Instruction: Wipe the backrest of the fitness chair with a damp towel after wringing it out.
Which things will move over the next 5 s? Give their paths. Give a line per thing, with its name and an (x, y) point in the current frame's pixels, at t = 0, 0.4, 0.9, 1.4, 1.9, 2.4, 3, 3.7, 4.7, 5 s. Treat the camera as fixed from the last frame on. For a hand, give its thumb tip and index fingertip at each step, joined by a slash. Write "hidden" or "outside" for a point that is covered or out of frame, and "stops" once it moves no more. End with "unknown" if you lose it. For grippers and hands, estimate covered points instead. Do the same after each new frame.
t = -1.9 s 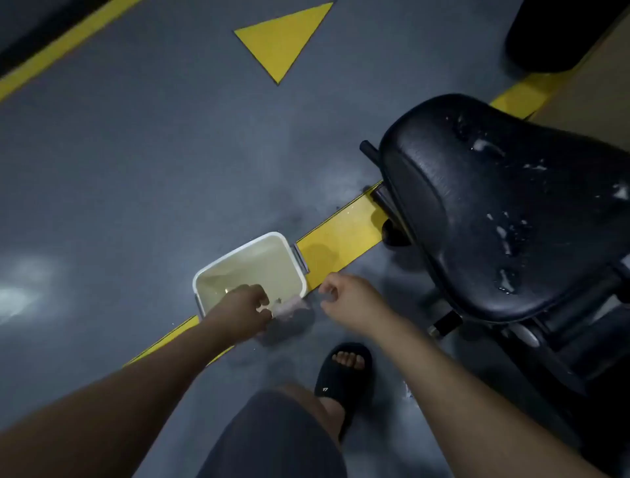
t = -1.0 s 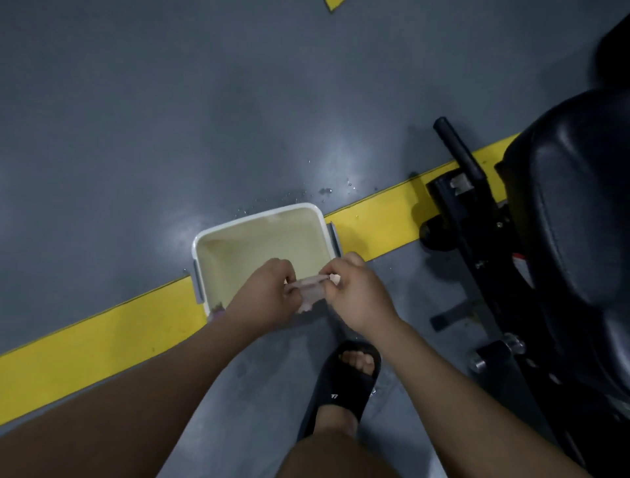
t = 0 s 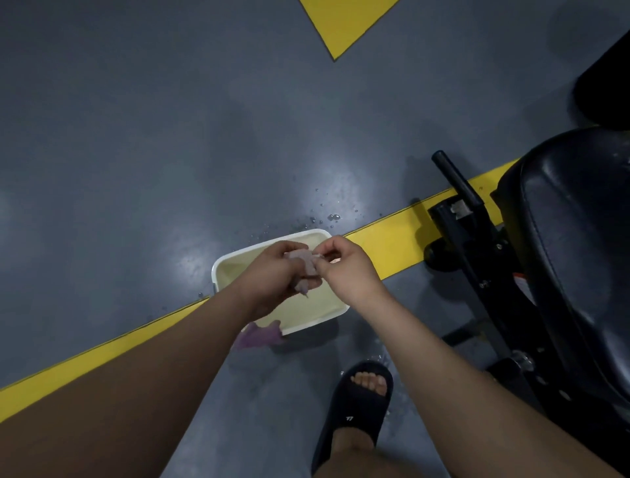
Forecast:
small pale pink towel: (304, 266) (308, 260) (298, 262) (300, 261) (292, 255) (282, 248) outside outside outside outside
left hand: (309, 273)/(310, 255) (300, 281)/(302, 274) (284, 283)/(292, 256) (288, 263)/(282, 266) (274, 290)/(269, 264) (266, 266)/(259, 259) outside outside outside outside
right hand: (317, 257)/(317, 254) (324, 261)/(312, 258) (298, 271)/(304, 269) (306, 254)/(306, 256) (302, 244)/(299, 241) (301, 256)/(288, 240) outside outside outside outside

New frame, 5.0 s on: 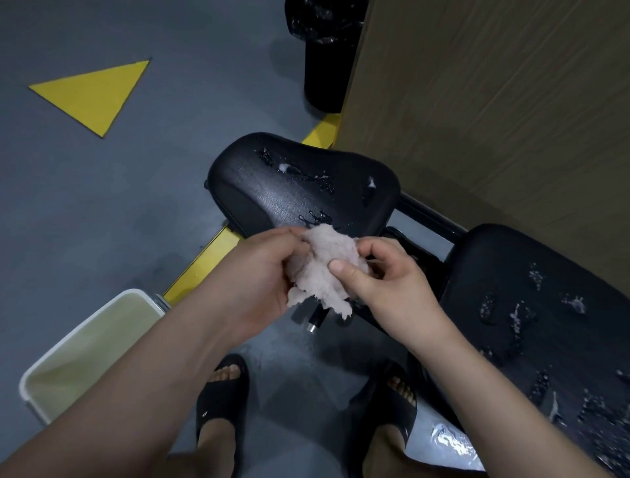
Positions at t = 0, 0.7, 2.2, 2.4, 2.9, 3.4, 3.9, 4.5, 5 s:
small pale pink towel: (324, 266) (369, 239) (349, 235) (320, 269) (338, 249) (352, 231) (373, 181) (371, 171) (358, 180)
left hand: (307, 252)/(327, 242) (297, 265)/(288, 230) (295, 262)/(282, 218) (297, 266)/(282, 223) (318, 280)/(286, 223) (316, 276)/(287, 226) (319, 276)/(289, 224) (319, 277)/(289, 225) (317, 280)/(285, 211)
right hand: (331, 262)/(344, 262) (364, 251)/(359, 234) (359, 253)/(346, 231) (331, 292)/(317, 261) (348, 269)/(331, 240) (359, 245)/(346, 221) (377, 191)/(371, 174) (384, 185)/(369, 168) (374, 197)/(358, 177)

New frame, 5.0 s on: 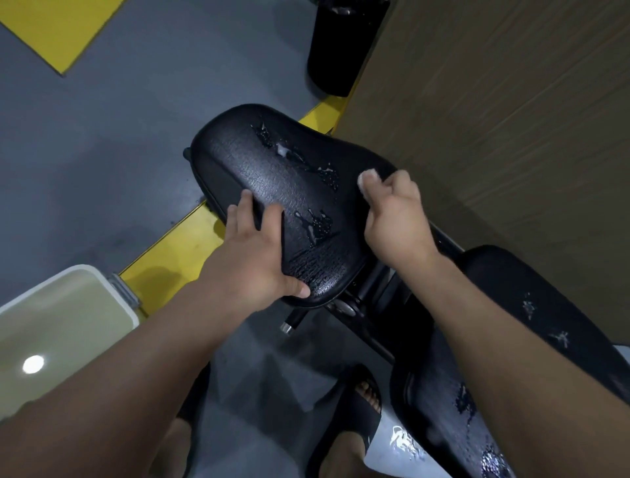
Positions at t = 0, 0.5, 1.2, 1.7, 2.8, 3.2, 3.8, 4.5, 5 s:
small pale pink towel: (367, 180) (347, 176) (354, 144) (313, 126) (274, 134) (265, 155) (335, 132) (329, 174) (375, 179)
left hand: (309, 291)/(281, 205) (309, 288)/(281, 204) (310, 289)/(282, 205) (310, 290)/(282, 202) (302, 280)/(263, 188) (302, 281)/(264, 188) stops
right hand: (382, 203)/(367, 177) (363, 196)/(350, 175) (367, 156)/(349, 138) (326, 131)/(308, 123) (278, 142)/(274, 139) (288, 173)/(260, 156) (328, 138)/(332, 136) (331, 184)/(329, 181) (383, 187)/(373, 167)

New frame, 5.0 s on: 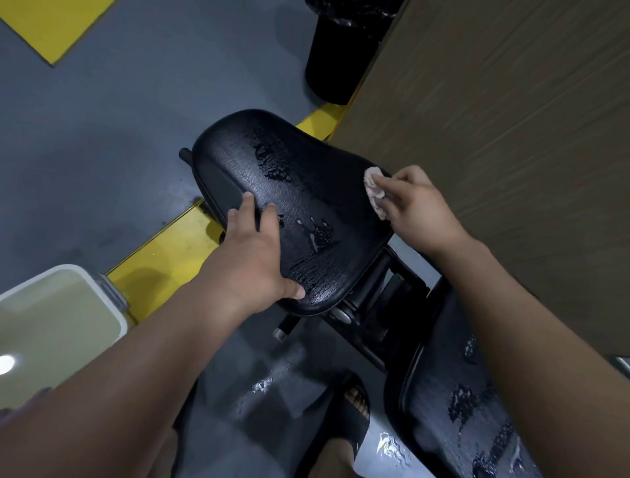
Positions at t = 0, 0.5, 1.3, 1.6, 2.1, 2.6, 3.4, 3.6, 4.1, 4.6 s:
small pale pink towel: (375, 189) (369, 198) (302, 239) (330, 196) (300, 200) (276, 206) (243, 183) (236, 207) (300, 266) (316, 283)
left hand: (305, 289)/(271, 196) (302, 290)/(271, 198) (278, 278)/(256, 193) (273, 276)/(256, 194) (244, 263)/(233, 191) (233, 259)/(232, 192) (213, 256)/(194, 219) (206, 253)/(186, 224) (239, 241)/(237, 195) (241, 255)/(237, 196)
right hand: (383, 198)/(374, 178) (379, 212)/(370, 191) (314, 260)/(298, 233) (333, 211)/(326, 188) (307, 221)/(294, 196) (287, 229)/(269, 208) (265, 211)/(232, 195) (265, 228)/(227, 214) (323, 286)/(291, 262) (330, 306)/(312, 271)

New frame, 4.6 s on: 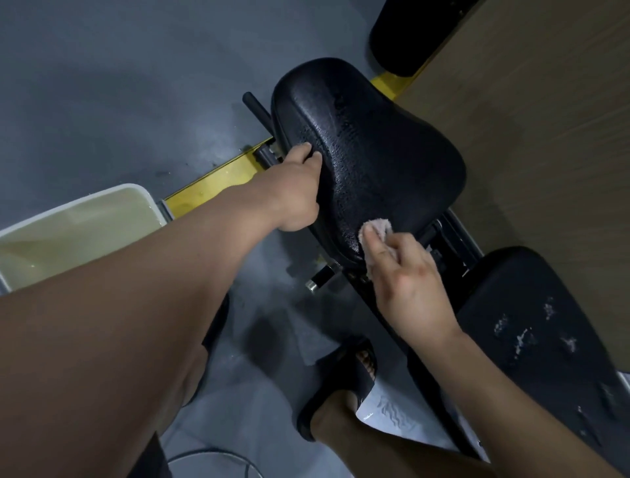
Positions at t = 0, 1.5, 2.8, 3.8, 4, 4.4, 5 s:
small pale pink towel: (375, 237) (447, 214) (433, 228) (444, 214) (455, 186) (425, 237) (399, 258)
left hand: (308, 199)/(312, 142) (399, 210)/(399, 180) (398, 201)/(386, 188) (396, 201)/(387, 187) (395, 200)/(384, 187) (397, 201)/(386, 186) (400, 201)/(389, 185)
right hand: (384, 260)/(374, 224) (451, 229)/(441, 209) (422, 246)/(434, 218) (438, 224)/(429, 212) (445, 197)/(452, 178) (414, 248)/(429, 229) (389, 269)/(400, 250)

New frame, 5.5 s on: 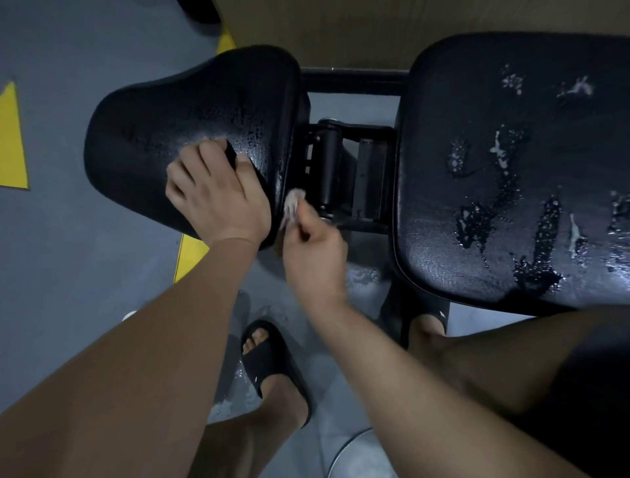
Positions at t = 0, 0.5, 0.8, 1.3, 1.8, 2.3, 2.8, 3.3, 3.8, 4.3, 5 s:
small pale pink towel: (292, 205) (290, 215) (279, 239) (260, 254) (206, 251) (188, 237) (207, 248) (206, 246) (173, 233) (163, 227) (151, 215)
left hand: (238, 158)/(219, 156) (236, 153)/(217, 151) (193, 214)/(182, 198) (271, 262)/(262, 270) (201, 255)/(188, 248) (194, 245)/(205, 234) (219, 254)/(202, 240) (216, 252)/(202, 236) (194, 242)/(180, 228) (179, 232)/(166, 219) (156, 218)/(153, 207)
right hand: (293, 220)/(290, 194) (288, 227)/(280, 204) (273, 228)/(267, 226) (270, 258)/(262, 256) (228, 226)/(233, 226) (190, 203)/(208, 202) (200, 205)/(216, 202) (205, 206)/(220, 199) stops

